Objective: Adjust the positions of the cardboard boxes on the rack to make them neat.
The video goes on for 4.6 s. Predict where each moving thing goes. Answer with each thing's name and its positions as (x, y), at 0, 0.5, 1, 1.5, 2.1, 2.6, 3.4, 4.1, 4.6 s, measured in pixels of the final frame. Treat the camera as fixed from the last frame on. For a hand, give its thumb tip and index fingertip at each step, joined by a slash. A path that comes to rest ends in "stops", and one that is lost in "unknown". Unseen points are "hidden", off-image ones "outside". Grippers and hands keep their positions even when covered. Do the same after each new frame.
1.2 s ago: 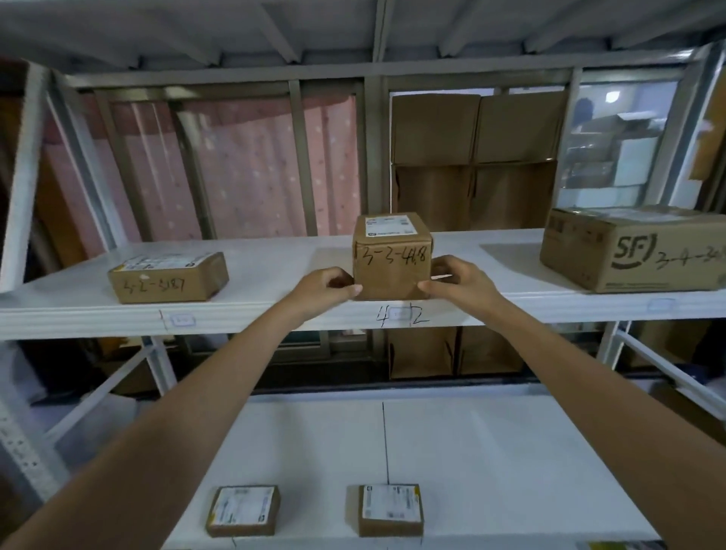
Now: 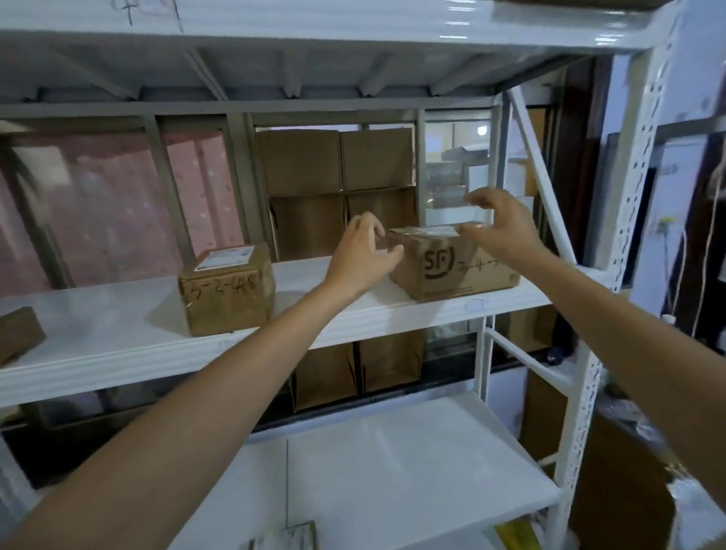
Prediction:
small flat cardboard box with white label: (284, 539) (284, 539) (284, 539) (284, 539) (284, 539) outside (286, 546) stops
left hand: (402, 245)/(383, 238) (430, 285)/(405, 271) (422, 284)/(398, 276) (402, 317)/(391, 309) (269, 507)/(259, 498) outside outside outside outside
right hand: (458, 225)/(464, 200) (509, 278)/(510, 237) (498, 281)/(502, 236) (516, 287)/(526, 264) (383, 450)/(388, 433) (319, 547)/(317, 529) outside/(308, 545) outside/(255, 529) outside

